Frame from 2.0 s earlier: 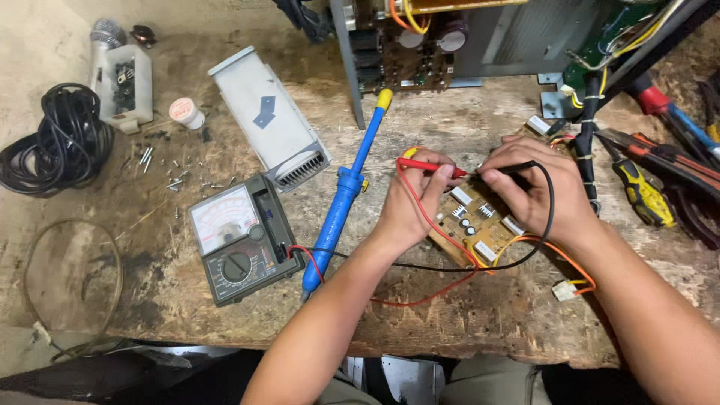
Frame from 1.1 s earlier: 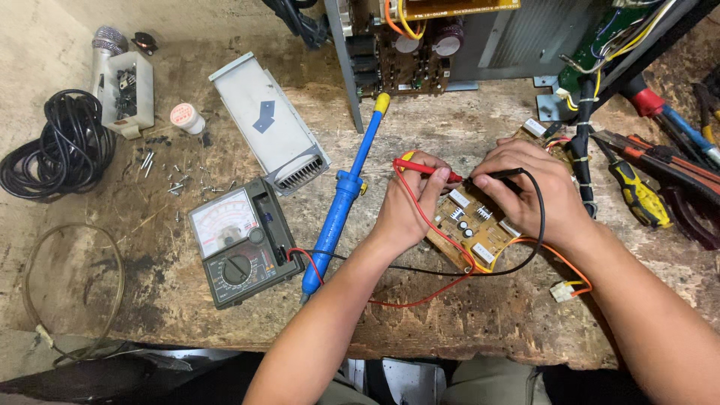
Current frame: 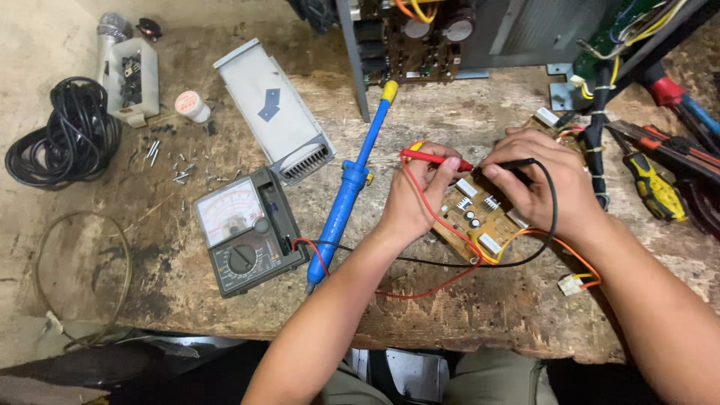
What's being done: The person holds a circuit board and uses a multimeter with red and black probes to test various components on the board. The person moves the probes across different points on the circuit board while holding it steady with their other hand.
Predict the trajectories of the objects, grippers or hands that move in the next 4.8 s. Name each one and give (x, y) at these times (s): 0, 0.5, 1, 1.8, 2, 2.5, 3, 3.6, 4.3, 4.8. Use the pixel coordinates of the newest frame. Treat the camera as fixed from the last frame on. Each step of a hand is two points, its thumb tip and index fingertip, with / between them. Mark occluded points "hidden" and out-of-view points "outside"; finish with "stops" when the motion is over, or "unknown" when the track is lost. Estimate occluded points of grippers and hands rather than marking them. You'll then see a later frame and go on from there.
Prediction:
red multimeter probe: (436, 160) (438, 160) (437, 162) (431, 158) (430, 158) (430, 158) (430, 158) (429, 158) (431, 159) (422, 155)
black multimeter probe: (507, 164) (509, 164) (506, 164) (515, 160) (513, 161) (513, 162) (513, 163) (510, 163) (514, 162) (555, 130)
left hand: (453, 159)/(456, 158) (454, 159)/(459, 160) (453, 159)/(458, 163) (448, 158)/(451, 160) (446, 156)/(449, 160) (446, 157)/(447, 161) (445, 157)/(447, 162) (444, 159)/(446, 162) (445, 159)/(447, 160) (443, 150)/(447, 142)
right hand: (485, 169)/(485, 167) (485, 170)/(485, 167) (485, 168)/(486, 167) (494, 162)/(495, 161) (492, 164)/(493, 162) (488, 166)/(490, 166) (493, 162)/(493, 164) (488, 164)/(490, 164) (496, 160)/(497, 160) (539, 127)/(542, 119)

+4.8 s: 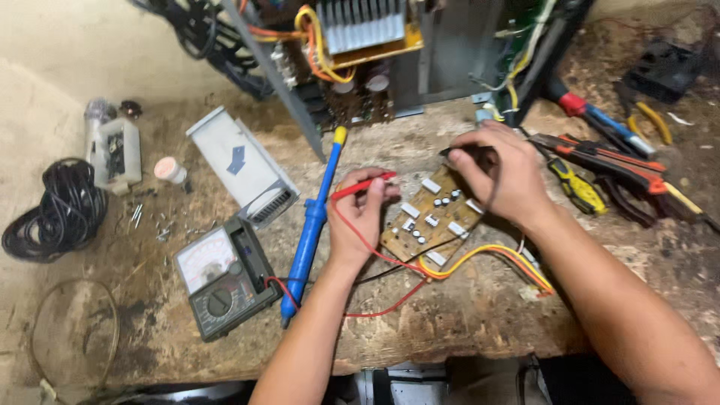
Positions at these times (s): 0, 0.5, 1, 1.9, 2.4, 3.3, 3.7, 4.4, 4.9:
red multimeter probe: (362, 186) (397, 165) stops
black multimeter probe: (465, 150) (480, 156) (470, 163) stops
left hand: (379, 179)/(383, 171) (408, 162)/(414, 158) (413, 165)/(419, 162) (413, 165)/(418, 165) (413, 165)/(420, 167) (411, 164)/(418, 166) (412, 165)/(418, 167) (415, 165)/(422, 165) (414, 163)/(421, 161)
right hand: (451, 149)/(453, 142) (461, 157)/(461, 158) (451, 160)/(452, 162) stops

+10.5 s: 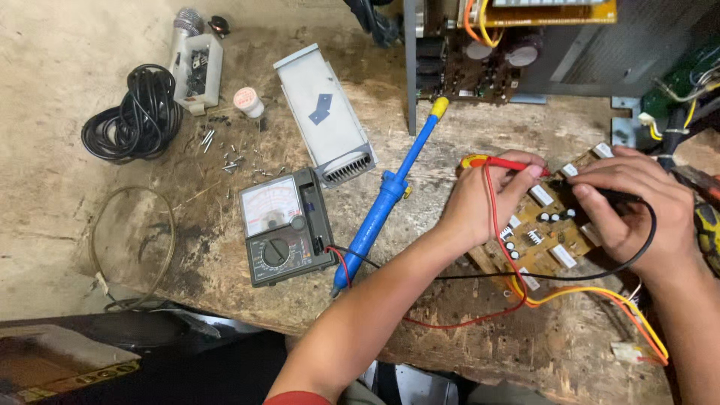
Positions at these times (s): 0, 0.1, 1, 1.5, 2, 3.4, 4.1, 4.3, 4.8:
red multimeter probe: (516, 165) (516, 166) (535, 142) (540, 144) (540, 144) (545, 143) stops
black multimeter probe: (605, 192) (604, 192) (655, 178) (644, 176) (639, 177) stops
left hand: (536, 170)/(541, 168) (535, 170)/(541, 168) (558, 140)/(566, 131) (563, 143)/(574, 139) (560, 143)/(572, 140) stops
right hand: (577, 186)/(575, 188) (577, 186)/(576, 187) (627, 168)/(627, 166) (615, 166)/(612, 166) (612, 168)/(611, 165) (611, 166)/(608, 165) stops

